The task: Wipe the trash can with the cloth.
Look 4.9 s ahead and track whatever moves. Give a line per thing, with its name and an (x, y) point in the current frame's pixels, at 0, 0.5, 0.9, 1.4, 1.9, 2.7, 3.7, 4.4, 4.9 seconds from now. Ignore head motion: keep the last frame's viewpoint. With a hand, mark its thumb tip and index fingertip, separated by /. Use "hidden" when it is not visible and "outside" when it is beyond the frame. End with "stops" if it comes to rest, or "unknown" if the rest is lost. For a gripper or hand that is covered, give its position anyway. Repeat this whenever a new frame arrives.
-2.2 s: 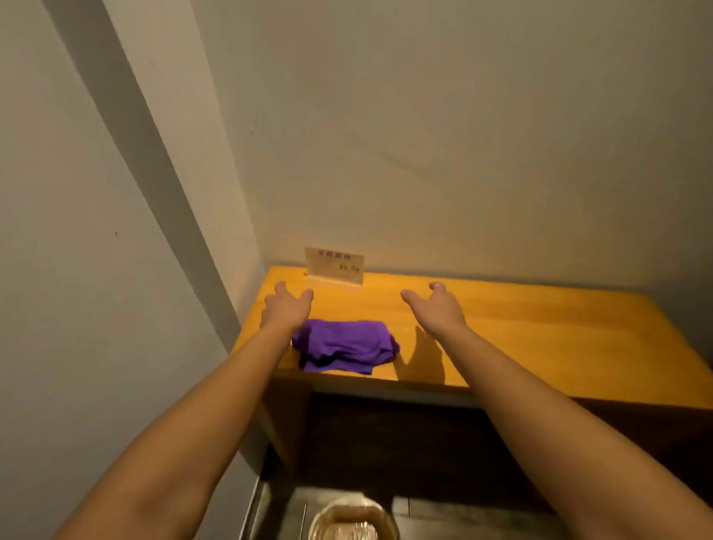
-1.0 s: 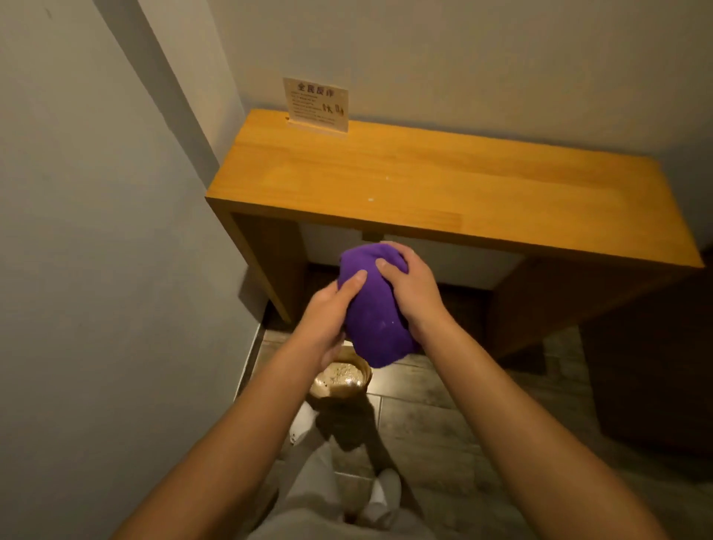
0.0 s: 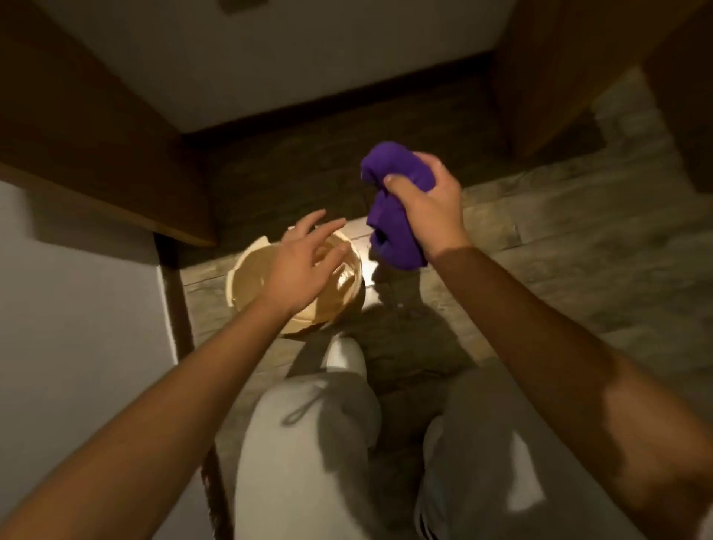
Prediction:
purple cloth: (396, 205) (396, 233) (374, 233) (312, 234) (296, 252) (297, 238) (296, 235) (303, 250) (299, 255)
beige plastic trash can: (295, 283) (289, 274) (292, 281) (292, 279) (277, 282) (273, 273) (272, 271) (274, 274) (272, 263)
left hand: (347, 242)/(344, 218) (344, 280)/(342, 275) (294, 276)/(303, 267) (277, 291)/(286, 286) (268, 271)/(268, 272) (256, 252)/(264, 258) (252, 246)/(259, 253) (247, 258)/(253, 260) (235, 238)/(247, 249)
right hand: (388, 180)/(404, 158) (395, 217)/(397, 207) (373, 211)/(369, 212) (297, 209)/(291, 206) (278, 239)/(277, 222) (272, 227)/(274, 210) (268, 218)/(266, 203) (294, 242)/(286, 219) (288, 286)/(275, 273)

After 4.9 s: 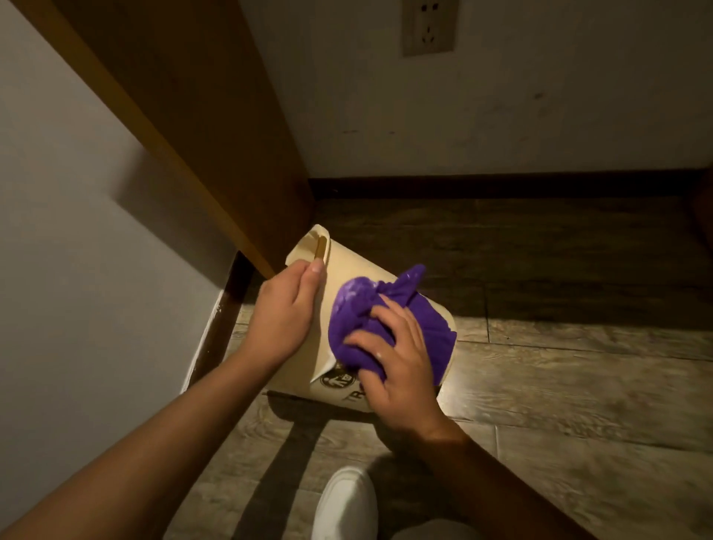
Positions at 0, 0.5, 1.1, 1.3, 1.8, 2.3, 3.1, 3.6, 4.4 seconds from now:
purple cloth: (390, 325) (378, 292) (384, 288) (368, 290) (394, 272) (410, 312) (379, 287) (380, 357) (393, 329)
beige plastic trash can: (348, 323) (340, 324) (347, 329) (346, 325) (350, 327) (330, 315) (335, 333) (346, 332) (349, 342)
left hand: (316, 263)/(325, 287) (322, 269)/(340, 257) (311, 301)/(322, 316) (299, 290)/(314, 310) (334, 317)/(339, 335) (329, 331)/(336, 327) (305, 303)/(313, 318) (305, 290)/(309, 315) (287, 315)/(292, 332)
right hand: (358, 365)/(347, 337) (363, 280)/(353, 261) (372, 253)/(364, 236) (344, 302)/(334, 281) (381, 239)/(369, 232) (416, 295)/(416, 268) (357, 248)/(358, 257) (343, 403)/(336, 370) (381, 296)/(384, 273)

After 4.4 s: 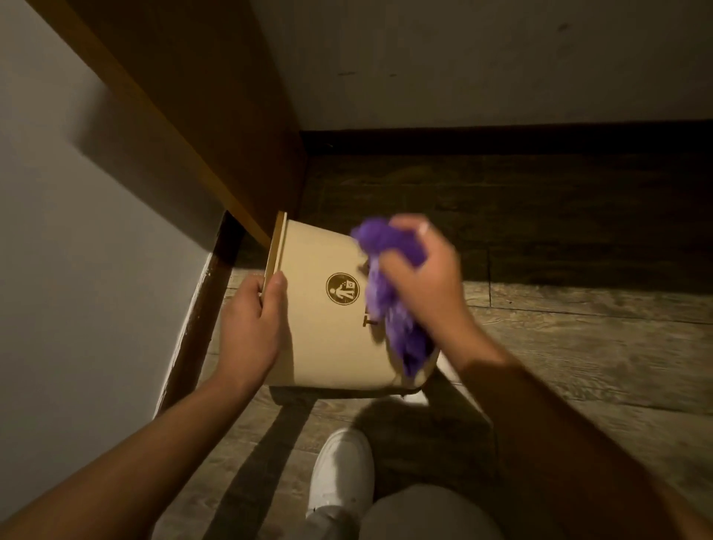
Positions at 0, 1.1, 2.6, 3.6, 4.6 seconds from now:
purple cloth: (393, 292) (413, 282) (348, 336) (431, 311) (364, 287)
beige plastic trash can: (345, 306) (358, 327) (353, 295) (328, 296) (314, 272)
left hand: (277, 276)/(283, 295) (275, 308)/(280, 321) (295, 255)/(299, 275) (304, 236)/(309, 248) (263, 212)/(280, 224)
right hand: (381, 255)/(384, 230) (410, 243)/(415, 239) (339, 384)/(335, 365) (420, 294)/(426, 270) (333, 307)/(339, 272)

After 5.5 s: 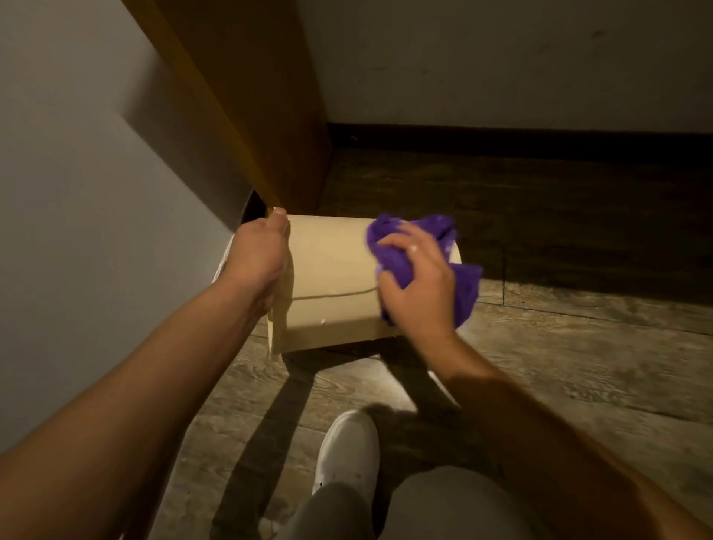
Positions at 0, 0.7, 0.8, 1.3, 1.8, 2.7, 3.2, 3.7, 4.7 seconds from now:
purple cloth: (423, 265) (414, 260) (378, 258) (420, 274) (369, 310) (378, 332) (389, 274) (391, 318) (373, 285)
beige plastic trash can: (348, 281) (340, 273) (338, 275) (333, 290) (328, 282) (357, 258) (353, 265) (357, 255) (350, 278)
left hand: (280, 210)/(295, 229) (313, 230)/(319, 224) (302, 212)/(323, 217) (279, 223)/(297, 239) (243, 212)/(267, 233) (287, 206)/(304, 222) (303, 211)/(320, 230) (300, 197)/(315, 216) (280, 201)/(300, 221)
right hand: (382, 268)/(383, 243) (401, 259)/(413, 230) (344, 265)/(350, 230) (417, 240)/(418, 228) (346, 341)/(332, 333) (362, 327)/(361, 318) (355, 259)/(356, 249) (380, 287)/(376, 278) (360, 328)/(346, 289)

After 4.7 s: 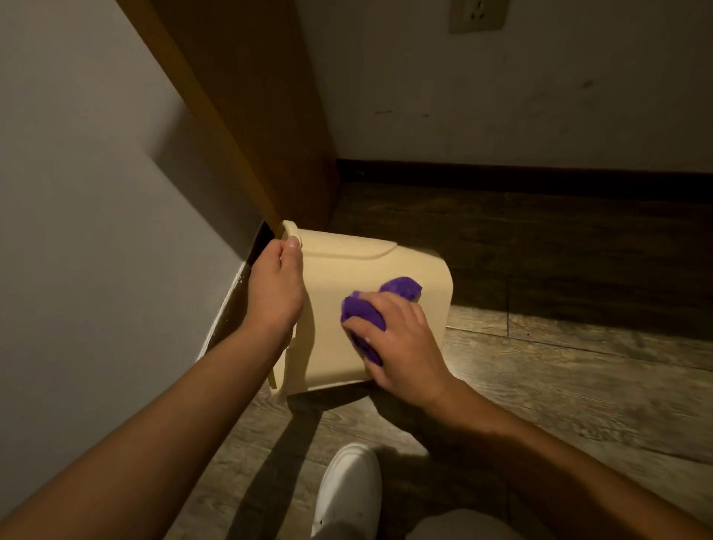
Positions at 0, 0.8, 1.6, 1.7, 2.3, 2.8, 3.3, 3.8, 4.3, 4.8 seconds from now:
purple cloth: (377, 316) (363, 312) (391, 323) (403, 318) (352, 296) (425, 316) (413, 314) (413, 310) (402, 306) (411, 397)
beige plastic trash can: (354, 310) (346, 292) (327, 309) (329, 306) (339, 305) (338, 304) (334, 308) (342, 297) (338, 301) (272, 297)
left hand: (289, 236)/(307, 253) (325, 295)/(331, 272) (284, 281)/(291, 275) (290, 274)/(293, 269) (306, 253)/(323, 283) (303, 229)/(313, 244) (273, 260)/(289, 281) (279, 226)/(285, 249) (308, 301)/(296, 264) (322, 344)/(344, 318)
right hand: (363, 359)/(350, 320) (331, 299)/(334, 273) (377, 285)/(375, 264) (392, 291)/(391, 273) (315, 282)/(317, 244) (415, 283)/(421, 260) (390, 286)/(388, 267) (401, 302)/(413, 277) (392, 276)/(400, 245) (356, 348)/(355, 317)

